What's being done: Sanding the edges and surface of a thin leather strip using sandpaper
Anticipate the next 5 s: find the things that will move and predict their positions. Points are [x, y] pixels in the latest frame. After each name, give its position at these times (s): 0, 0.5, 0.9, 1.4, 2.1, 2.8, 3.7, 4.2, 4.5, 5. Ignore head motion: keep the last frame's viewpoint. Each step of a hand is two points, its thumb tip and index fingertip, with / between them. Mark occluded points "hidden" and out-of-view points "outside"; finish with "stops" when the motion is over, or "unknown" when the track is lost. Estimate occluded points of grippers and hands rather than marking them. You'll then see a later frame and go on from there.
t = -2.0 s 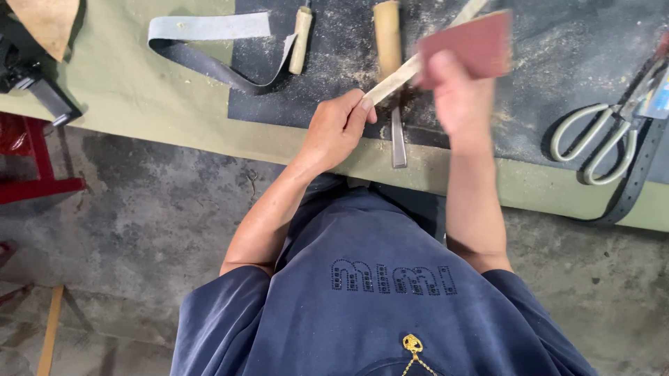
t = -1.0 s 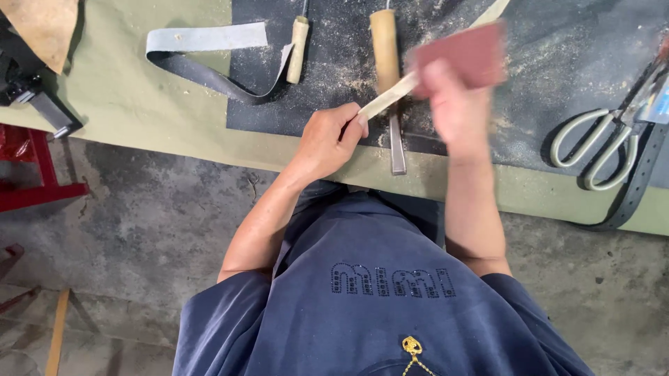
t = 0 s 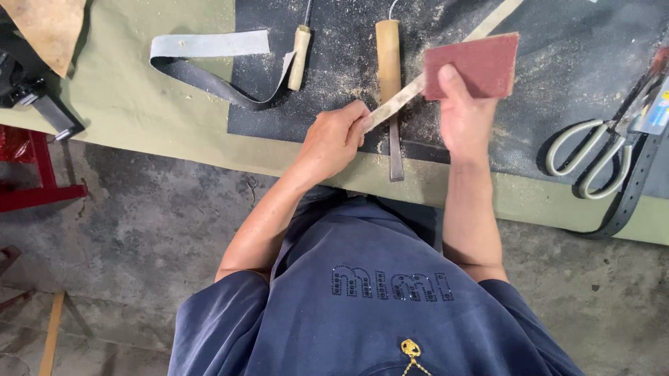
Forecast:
red sandpaper piece: [471, 67] [419, 91] [448, 75] [461, 72] [447, 77] [449, 78] [467, 72] [492, 70] [456, 77] [462, 79]
thin tan leather strip: [491, 22] [481, 45] [491, 28] [490, 33] [458, 61] [466, 45] [466, 59] [440, 78] [439, 80] [427, 81]
left hand: [363, 121]/[362, 131] [367, 120]/[357, 130] [360, 118]/[358, 128] [385, 108]/[381, 114] [371, 114]/[369, 121] [370, 108]/[369, 117] [361, 110]/[359, 122] [379, 118]/[373, 114] [382, 117]/[380, 114] [365, 112]/[368, 123]
right hand: [445, 67]/[462, 47] [391, 103]/[397, 83] [418, 72]/[413, 71] [426, 72]/[456, 41] [423, 80]/[445, 56] [419, 79]/[440, 57] [438, 81]/[464, 49] [462, 67]/[481, 49] [431, 82]/[450, 57] [434, 85]/[440, 58]

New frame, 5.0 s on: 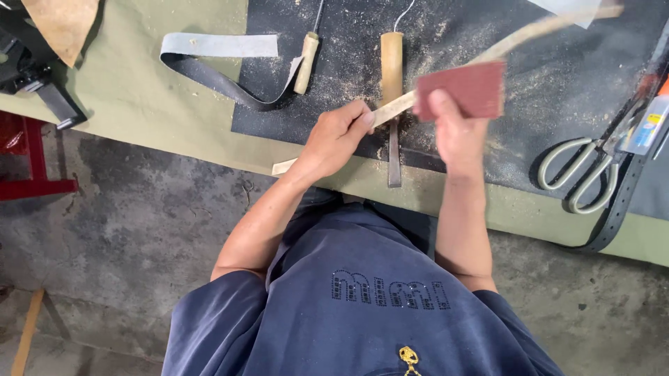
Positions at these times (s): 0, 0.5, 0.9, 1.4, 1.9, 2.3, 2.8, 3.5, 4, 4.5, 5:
red sandpaper piece: [462, 91] [452, 94] [435, 100] [464, 88] [435, 98] [441, 96] [466, 90] [490, 86] [463, 92] [428, 99] [481, 86]
thin tan leather strip: [429, 92] [426, 77] [425, 91] [418, 93] [388, 107] [388, 106] [385, 107] [379, 120] [396, 103] [381, 113] [369, 122]
left hand: [368, 118]/[370, 129] [362, 111]/[361, 125] [369, 117]/[365, 128] [362, 120]/[358, 130] [380, 113]/[378, 122] [371, 115]/[368, 127] [366, 115]/[363, 129] [368, 123]/[357, 133] [373, 115]/[366, 126] [370, 119]/[364, 129] [369, 118]/[365, 124]
right hand: [436, 96]/[442, 70] [420, 98]/[413, 88] [404, 108]/[416, 89] [439, 83]/[451, 67] [409, 102]/[427, 79] [452, 83]/[473, 63] [438, 86]/[447, 67] [466, 80]/[491, 53] [433, 89]/[458, 67] [394, 108]/[417, 78] [458, 80]/[474, 65]

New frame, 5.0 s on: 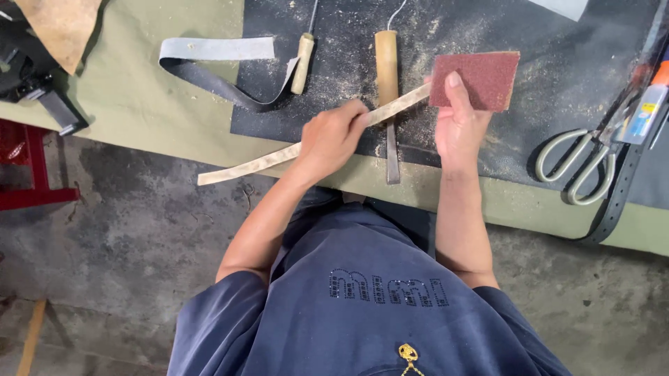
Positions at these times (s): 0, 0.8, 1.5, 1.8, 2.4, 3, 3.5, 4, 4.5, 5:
red sandpaper piece: [475, 80] [460, 84] [463, 85] [440, 88] [477, 79] [428, 93] [508, 60] [425, 78] [544, 48] [429, 82]
thin tan leather strip: [366, 120] [366, 116] [365, 113] [364, 119] [365, 121] [363, 119] [349, 125] [361, 120] [353, 125] [364, 125]
left hand: [365, 115]/[362, 122] [368, 111]/[366, 123] [364, 109]/[365, 123] [367, 114]/[366, 125] [361, 120]/[359, 130] [368, 116]/[361, 125] [340, 126]/[335, 139] [377, 114]/[367, 123] [357, 129]/[355, 137] [376, 120]/[379, 129]
right hand: [452, 76]/[467, 60] [435, 82]/[450, 59] [430, 83]/[449, 60] [409, 94]/[431, 68] [449, 71]/[478, 49] [394, 101]/[411, 73] [478, 61]/[493, 41] [402, 90]/[409, 79] [520, 34]/[540, 17] [402, 93]/[414, 69]

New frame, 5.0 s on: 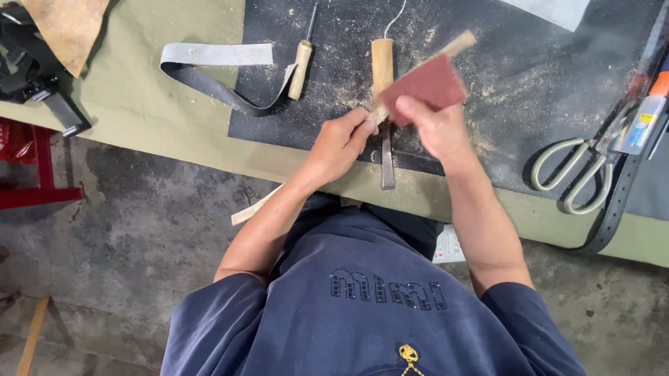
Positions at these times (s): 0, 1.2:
red sandpaper piece: [423, 89] [460, 70]
right hand: [396, 99]/[408, 76] [435, 76]/[436, 52]

